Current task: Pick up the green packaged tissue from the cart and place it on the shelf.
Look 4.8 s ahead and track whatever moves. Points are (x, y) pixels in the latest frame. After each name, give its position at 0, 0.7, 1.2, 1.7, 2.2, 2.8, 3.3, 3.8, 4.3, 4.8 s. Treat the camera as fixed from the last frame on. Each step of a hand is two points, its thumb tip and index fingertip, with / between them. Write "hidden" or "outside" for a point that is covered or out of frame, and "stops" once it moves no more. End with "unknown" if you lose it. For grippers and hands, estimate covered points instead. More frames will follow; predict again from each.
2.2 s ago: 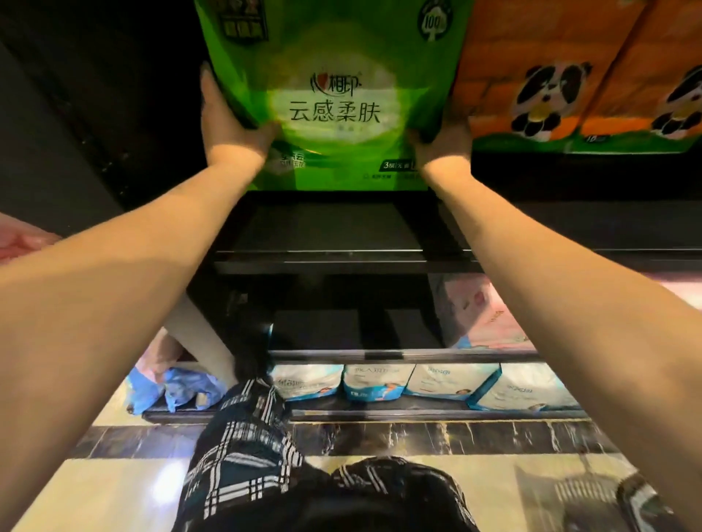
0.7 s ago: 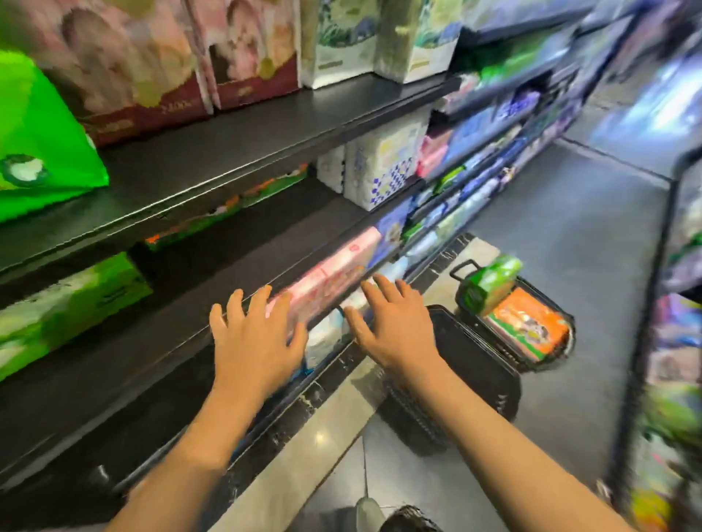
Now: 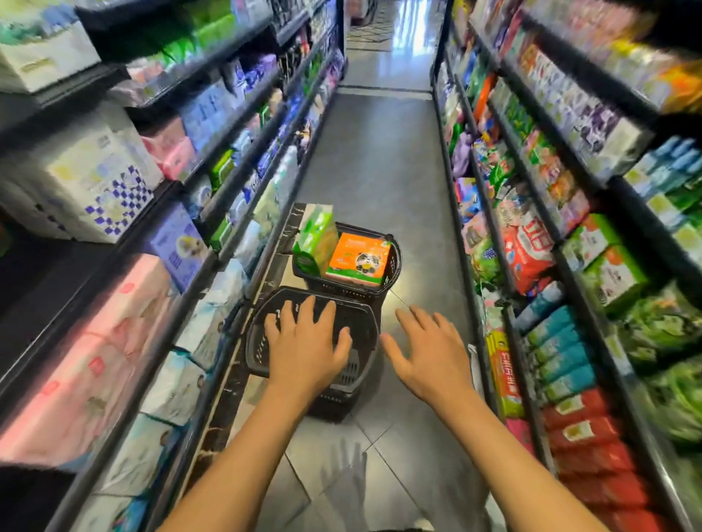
green tissue pack (size S): (315, 239) (315, 239) (315, 239) (315, 239) (312, 248) (326, 206) (345, 193) (361, 168) (368, 189) (385, 292)
left hand: (349, 329)/(332, 305) (416, 230)/(400, 222) (374, 182)/(359, 184) (340, 186)/(321, 190) (321, 245)/(290, 235) (330, 205)/(308, 198) (372, 169)/(362, 161) (338, 167)/(325, 193) (386, 188)/(364, 211) (422, 274)/(380, 321)
right hand: (390, 331)/(402, 312) (444, 221)/(449, 221) (399, 170)/(403, 172) (359, 172)/(361, 174) (324, 233)/(302, 218) (334, 192)/(325, 174) (350, 152)/(359, 161) (394, 117)/(384, 124) (383, 128)/(371, 134) (358, 228)/(302, 199)

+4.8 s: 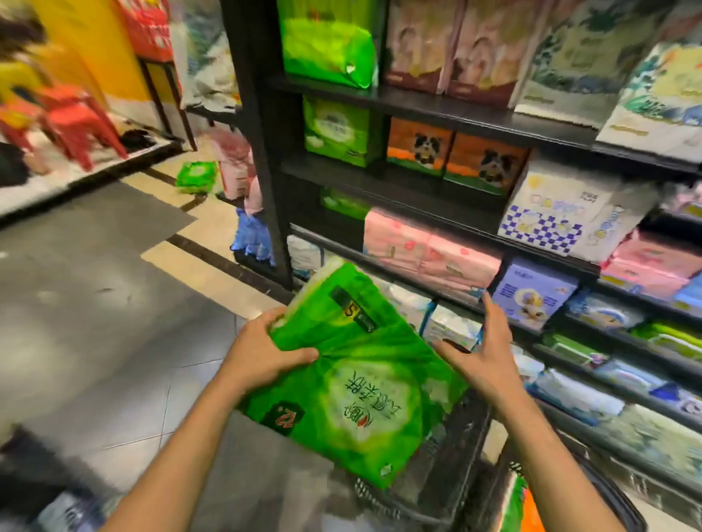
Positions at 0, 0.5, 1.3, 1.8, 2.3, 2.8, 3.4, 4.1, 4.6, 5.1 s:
green tissue pack (size S): (351, 373) (245, 310) (231, 206) (254, 208) (288, 210) (321, 211) (330, 205) hidden hidden (335, 205)
left hand: (317, 354)/(299, 310) (246, 275)/(237, 236) (184, 198)/(189, 202) (224, 184)/(227, 189) (260, 198)/(260, 196) (294, 205)/(294, 200) (311, 195)/(303, 187) unknown
right hand: (418, 341)/(457, 286) (272, 282)/(281, 265) (257, 194)/(288, 209) (276, 213)/(294, 224) (310, 209)/(331, 218) (341, 223)/(356, 223) (351, 212)/(357, 214) unknown

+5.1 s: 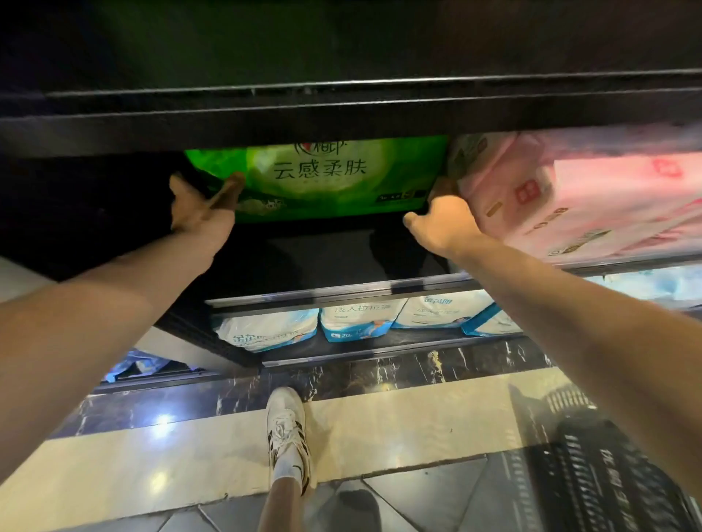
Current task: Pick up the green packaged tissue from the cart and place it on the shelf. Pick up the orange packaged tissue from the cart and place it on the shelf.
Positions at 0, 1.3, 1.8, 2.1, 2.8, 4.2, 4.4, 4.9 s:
green tissue pack (size S): (320, 173) (401, 200) stops

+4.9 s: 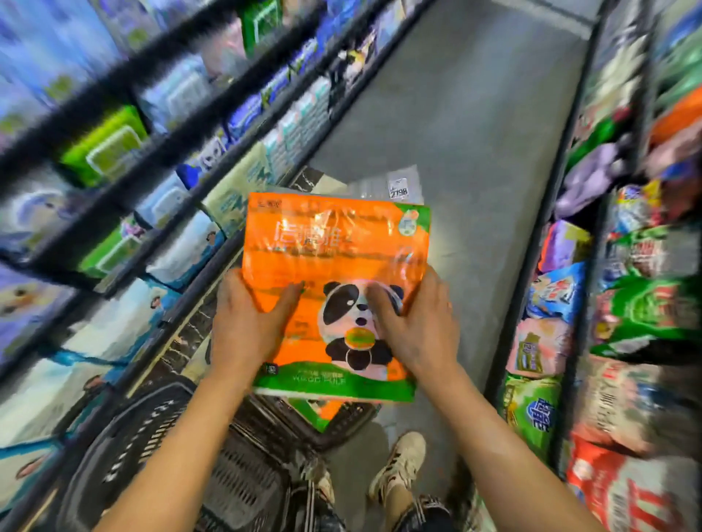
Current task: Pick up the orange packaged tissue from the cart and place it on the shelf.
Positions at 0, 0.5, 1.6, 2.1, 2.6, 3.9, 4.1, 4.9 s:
orange panda tissue pack: (335, 294) (367, 319) hidden hidden hidden hidden hidden hidden
left hand: (296, 287)/(251, 275) (280, 320)/(167, 294) unknown
right hand: (377, 287)/(412, 274) (446, 270)/(468, 243) unknown

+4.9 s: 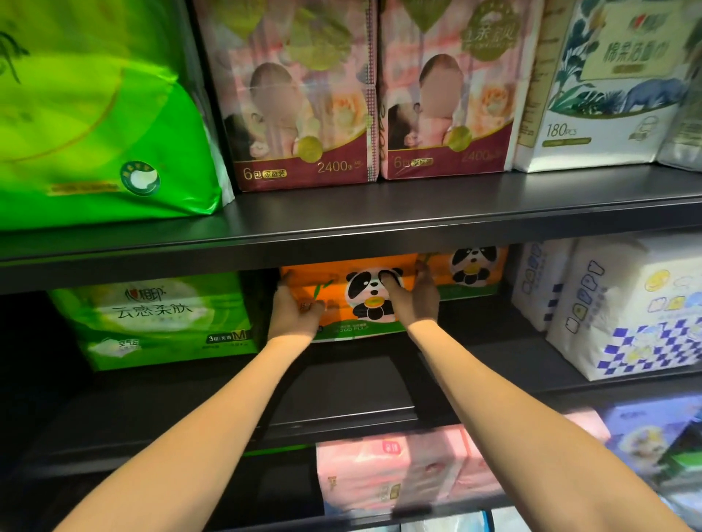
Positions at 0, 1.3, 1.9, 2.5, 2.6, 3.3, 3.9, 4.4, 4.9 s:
orange panda tissue pack: (351, 294) (384, 300) stops
left hand: (322, 304)/(295, 282) outside unknown
right hand: (384, 274)/(408, 267) outside unknown

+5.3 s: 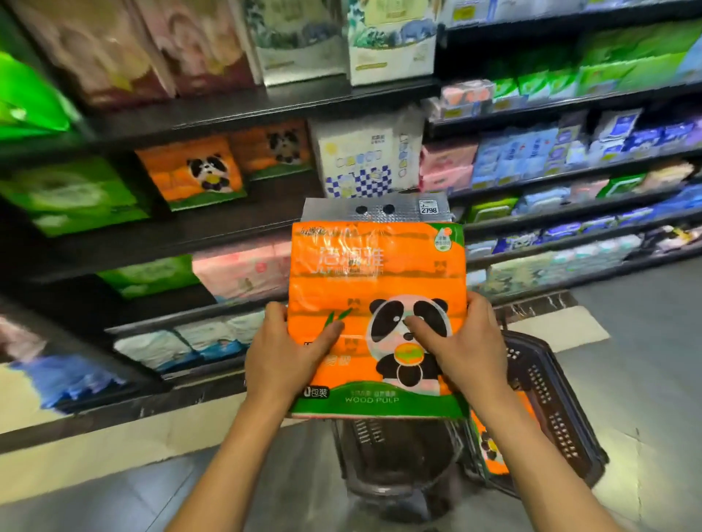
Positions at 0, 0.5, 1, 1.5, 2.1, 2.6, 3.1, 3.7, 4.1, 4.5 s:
orange panda tissue pack: (378, 319) (217, 291) (232, 233) (243, 185) (263, 165) (264, 158) (263, 159) (264, 160) (264, 162) (250, 156)
left hand: (327, 319)/(287, 312) (165, 293)/(135, 292) (202, 240)/(182, 220) (221, 198)/(202, 170) (248, 184)/(232, 184) (254, 189)/(232, 171) (255, 190)/(233, 160) (239, 197)/(231, 165) (236, 198)/(234, 168) (228, 190)/(222, 186)
right hand: (397, 317)/(438, 294) (230, 287)/(278, 265) (248, 222)/(282, 213) (255, 183)/(279, 168) (280, 172)/(299, 163) (284, 159)/(305, 151) (282, 160)/(304, 142) (274, 179)/(287, 151) (278, 182)/(289, 157) (259, 185)/(275, 169)

